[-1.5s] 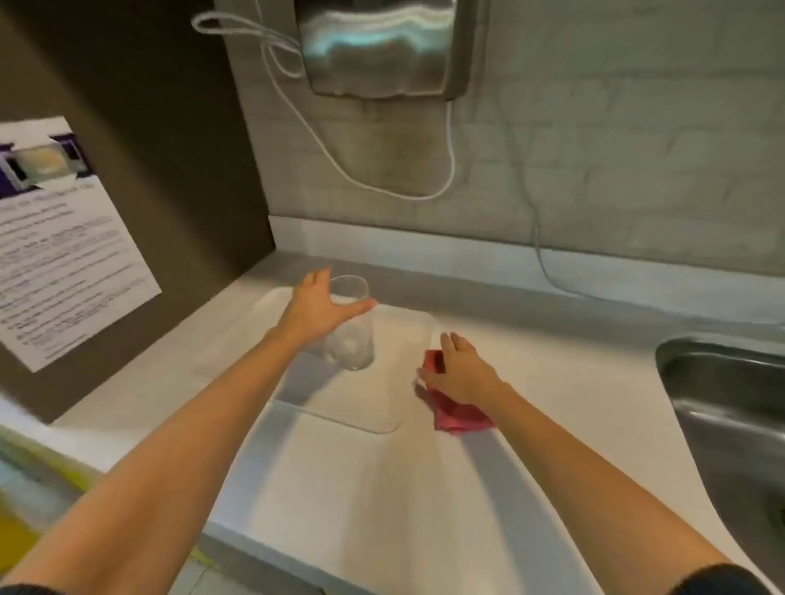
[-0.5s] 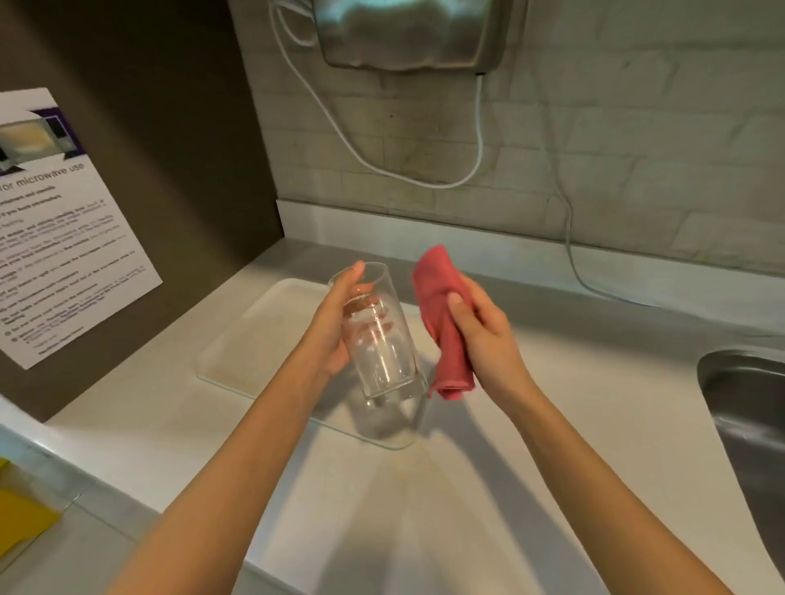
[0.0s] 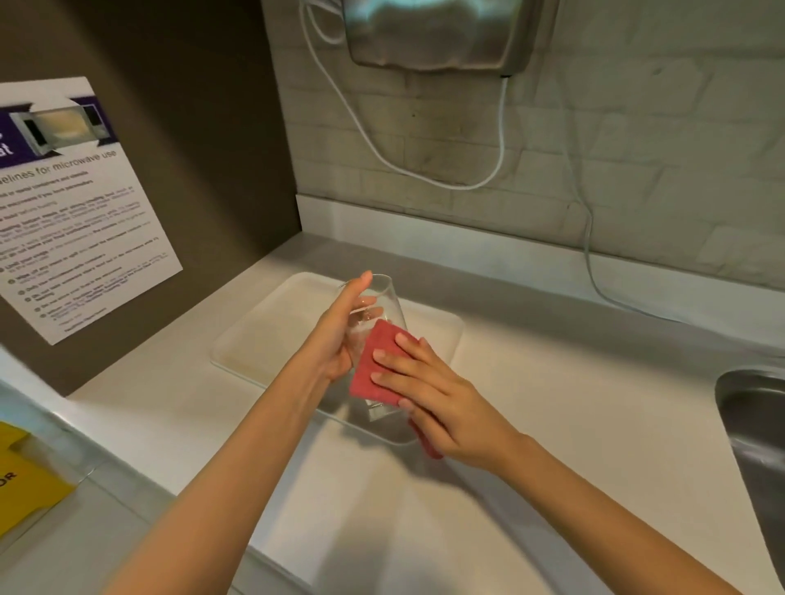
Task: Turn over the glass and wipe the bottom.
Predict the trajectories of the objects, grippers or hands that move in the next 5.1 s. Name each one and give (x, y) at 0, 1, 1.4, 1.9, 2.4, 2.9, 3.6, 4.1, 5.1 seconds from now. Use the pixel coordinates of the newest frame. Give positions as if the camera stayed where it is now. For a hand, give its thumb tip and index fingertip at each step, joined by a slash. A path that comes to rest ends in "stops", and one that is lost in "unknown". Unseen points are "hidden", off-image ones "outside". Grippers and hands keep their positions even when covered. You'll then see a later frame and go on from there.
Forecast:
clear drinking glass: (381, 341) (384, 323) (374, 326) (361, 320) (371, 323) (389, 316) (383, 295) (357, 298) (369, 298)
red cloth: (386, 374) (399, 354) (388, 351) (382, 352) (401, 331) (417, 408) (393, 338) (395, 372) (396, 382)
left hand: (373, 276)/(384, 301) (378, 258)/(386, 289) (366, 258)/(383, 288) (344, 253)/(367, 277) (350, 249)/(380, 271) (353, 238)/(388, 256) (361, 293)/(398, 298) (334, 296)/(365, 290) (357, 295)/(376, 289)
right hand: (399, 391)/(378, 366) (415, 372)/(386, 354) (409, 372)/(375, 349) (402, 381)/(368, 355) (398, 341)/(389, 296) (414, 354)/(383, 339) (404, 364)/(381, 331) (400, 362)/(373, 343) (390, 342)/(388, 308)

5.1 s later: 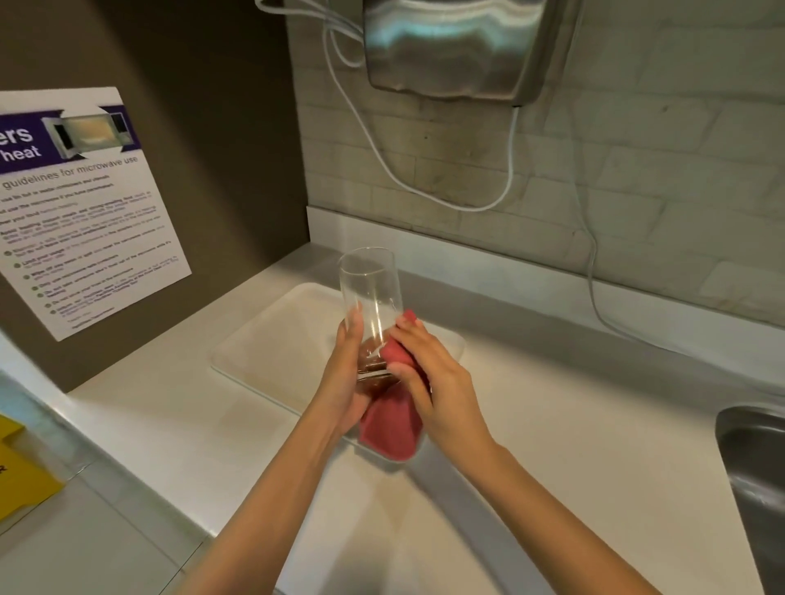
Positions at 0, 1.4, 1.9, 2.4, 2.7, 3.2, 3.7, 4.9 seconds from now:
clear drinking glass: (373, 314) (373, 307) (380, 328) (380, 328) (367, 313) (390, 316) (365, 315) (345, 315)
red cloth: (395, 399) (389, 340) (375, 275) (381, 283) (398, 335) (405, 396) (375, 342) (407, 401)
left hand: (361, 310)/(380, 304) (363, 286)/(378, 300) (363, 306)/(394, 309) (359, 306)/(398, 310) (346, 299)/(387, 302) (363, 297)/(386, 290) (348, 285)/(381, 304) (327, 279)/(364, 300)
right hand: (391, 359)/(390, 324) (385, 367)/(380, 322) (382, 303)/(367, 270) (390, 315)/(373, 278) (395, 332)/(384, 290) (384, 351)/(387, 330) (372, 369)/(364, 325) (431, 341)/(406, 339)

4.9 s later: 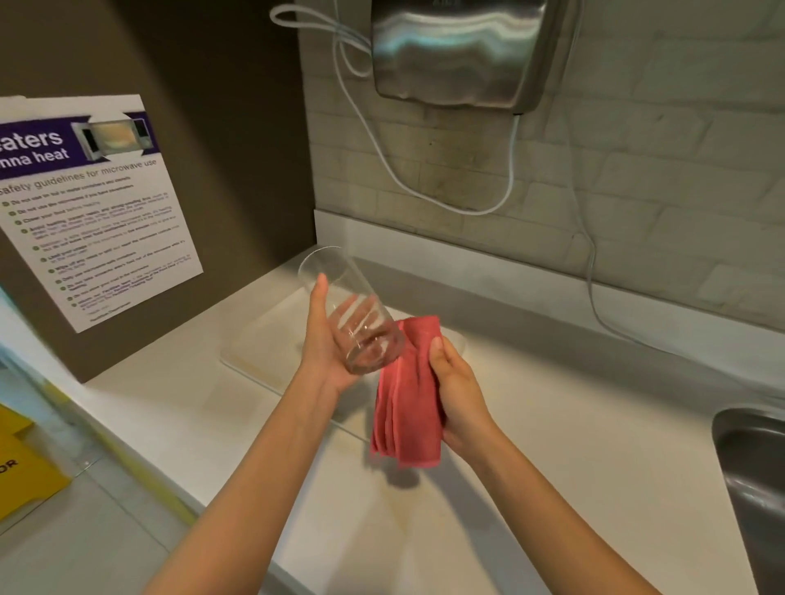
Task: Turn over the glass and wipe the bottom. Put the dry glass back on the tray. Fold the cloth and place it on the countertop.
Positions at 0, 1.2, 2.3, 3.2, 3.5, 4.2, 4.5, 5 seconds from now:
clear drinking glass: (351, 310) (372, 307) (375, 308) (393, 344) (387, 344) stops
red cloth: (408, 393) (394, 350) (449, 390) (495, 434) (486, 426) (478, 382) (485, 387) (491, 411)
left hand: (334, 274)/(369, 296) (349, 282)/(396, 300) (400, 310)/(363, 279) (420, 350)/(387, 319) (421, 353)/(360, 306) (480, 352)/(478, 350) (484, 338)/(492, 337) (491, 432)/(490, 407)
right hand: (432, 335)/(408, 334) (408, 361)/(386, 322) (458, 334)/(441, 339) (500, 379)/(495, 379) (492, 375)/(488, 373) (493, 354)/(488, 334) (494, 340)/(496, 327) (495, 343)/(511, 344)

